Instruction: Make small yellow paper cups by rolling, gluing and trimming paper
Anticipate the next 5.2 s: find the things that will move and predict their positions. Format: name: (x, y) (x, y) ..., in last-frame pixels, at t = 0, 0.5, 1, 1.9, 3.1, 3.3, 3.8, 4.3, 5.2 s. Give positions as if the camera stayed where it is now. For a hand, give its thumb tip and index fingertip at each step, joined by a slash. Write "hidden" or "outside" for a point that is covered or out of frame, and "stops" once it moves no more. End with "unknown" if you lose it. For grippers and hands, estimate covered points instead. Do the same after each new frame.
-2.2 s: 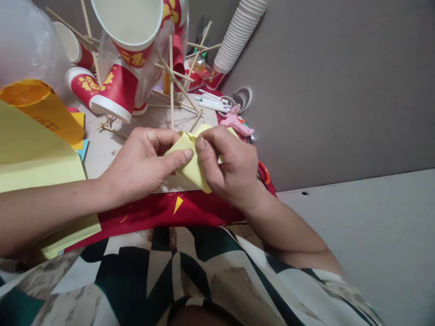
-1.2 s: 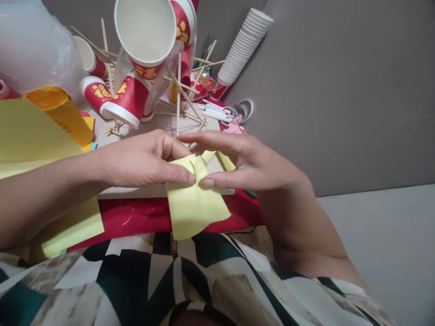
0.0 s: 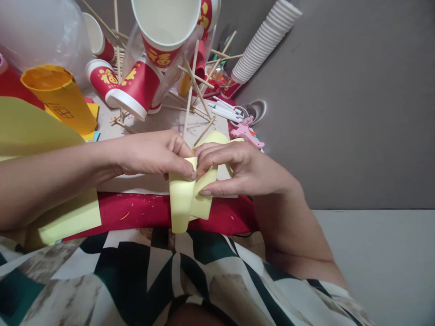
yellow paper strip: (190, 195) (190, 194) (198, 172) (235, 140) (224, 127) (226, 126) (226, 127) (226, 132) (233, 139)
left hand: (203, 184)/(184, 187) (201, 180)/(183, 186) (203, 154)/(202, 157) (213, 139)/(202, 157) (207, 163)/(199, 185) (207, 166)/(196, 187) (208, 165)/(196, 184) (211, 166)/(201, 185) (209, 175)/(208, 182)
right hand: (199, 198)/(197, 185) (197, 195)/(200, 193) (198, 178)/(205, 168) (257, 122)/(246, 126) (213, 165)/(217, 166) (213, 166)/(216, 168) (219, 167)/(217, 178) (209, 173)/(223, 179) (222, 179)/(223, 191)

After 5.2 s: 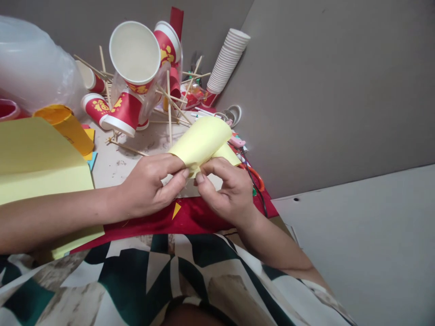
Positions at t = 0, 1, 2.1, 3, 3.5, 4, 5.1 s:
yellow paper strip: (200, 143) (198, 144) (199, 150) (203, 168) (192, 155) (213, 168) (198, 227)
left hand: (186, 173)/(188, 180) (182, 179)/(188, 178) (192, 176)/(191, 185) (207, 166)/(194, 188) (194, 155)/(186, 165) unknown
right hand: (199, 176)/(201, 185) (199, 176)/(199, 188) (196, 175)/(201, 189) (211, 173)/(210, 161) (206, 170)/(223, 154) (218, 172)/(220, 139) (192, 222)/(167, 176)

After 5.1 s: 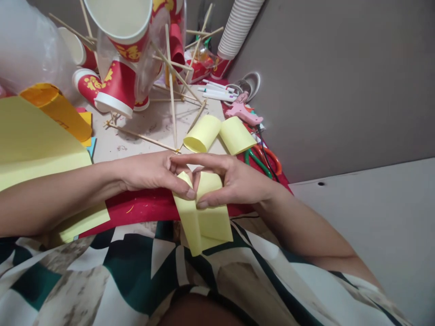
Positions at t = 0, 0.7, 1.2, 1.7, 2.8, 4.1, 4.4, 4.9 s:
yellow paper strip: (203, 217) (203, 212) (208, 214) (201, 209) (200, 207) (196, 164) stops
left hand: (197, 200)/(192, 195) (196, 188)/(202, 184) (199, 186)/(190, 186) (197, 183)/(200, 182) (196, 174)/(204, 169) (183, 152)/(190, 148) stops
right hand: (195, 210)/(166, 160) (199, 212)/(172, 159) (207, 208)/(179, 156) (204, 216)/(172, 158) (201, 202)/(172, 154) (198, 156)/(188, 111) (201, 156)/(190, 110) (201, 161)/(185, 119)

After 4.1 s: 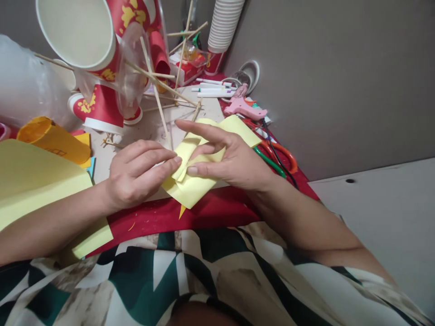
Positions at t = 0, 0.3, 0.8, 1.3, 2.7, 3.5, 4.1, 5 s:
yellow paper strip: (190, 178) (191, 179) (193, 179) (192, 180) (174, 187) (172, 194) stops
rolled yellow paper tube: (203, 127) (203, 127) (203, 127) (203, 127) (203, 127) (203, 127) (127, 179) (118, 187)
left hand: (172, 169)/(178, 165) (173, 171)/(179, 167) (171, 173)/(179, 168) (165, 160)/(171, 159) (148, 211)/(155, 186) (161, 225)/(166, 186) (100, 159)/(108, 151) (106, 202)/(121, 146)
right hand: (186, 174)/(172, 127) (188, 176)/(172, 127) (189, 181)/(169, 137) (202, 198)/(175, 166) (202, 190)/(197, 195) (200, 132)/(200, 100) (159, 182)/(106, 161) (133, 199)/(87, 198)

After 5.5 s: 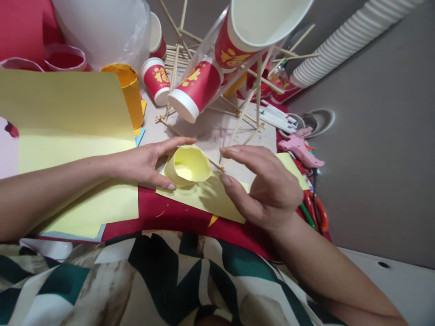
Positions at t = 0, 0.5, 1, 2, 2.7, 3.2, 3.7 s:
rolled yellow paper tube: (188, 167) (188, 168) (212, 158) (184, 151) (188, 165) (188, 165) (201, 170)
left hand: (177, 189)/(197, 141) (182, 188)/(198, 145) (189, 167)/(200, 122) (194, 179)/(193, 115) (171, 183)/(192, 133) (162, 162)/(180, 148) (164, 165)/(183, 148)
right hand: (218, 179)/(220, 156) (205, 185)/(200, 173) (233, 146)/(226, 148) (214, 153)/(208, 155) (225, 167)/(228, 137) (174, 185)/(163, 144) (195, 178)/(183, 143)

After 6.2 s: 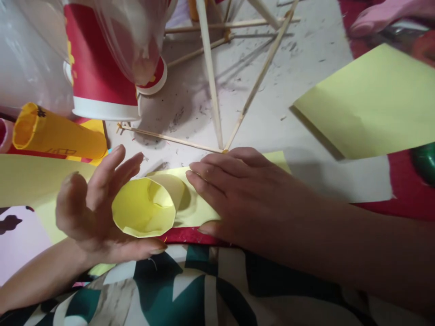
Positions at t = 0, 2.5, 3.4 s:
rolled yellow paper tube: (147, 206) (162, 197) (198, 166)
left hand: (166, 263)/(63, 199) (174, 222)/(139, 147) (151, 222)/(143, 137)

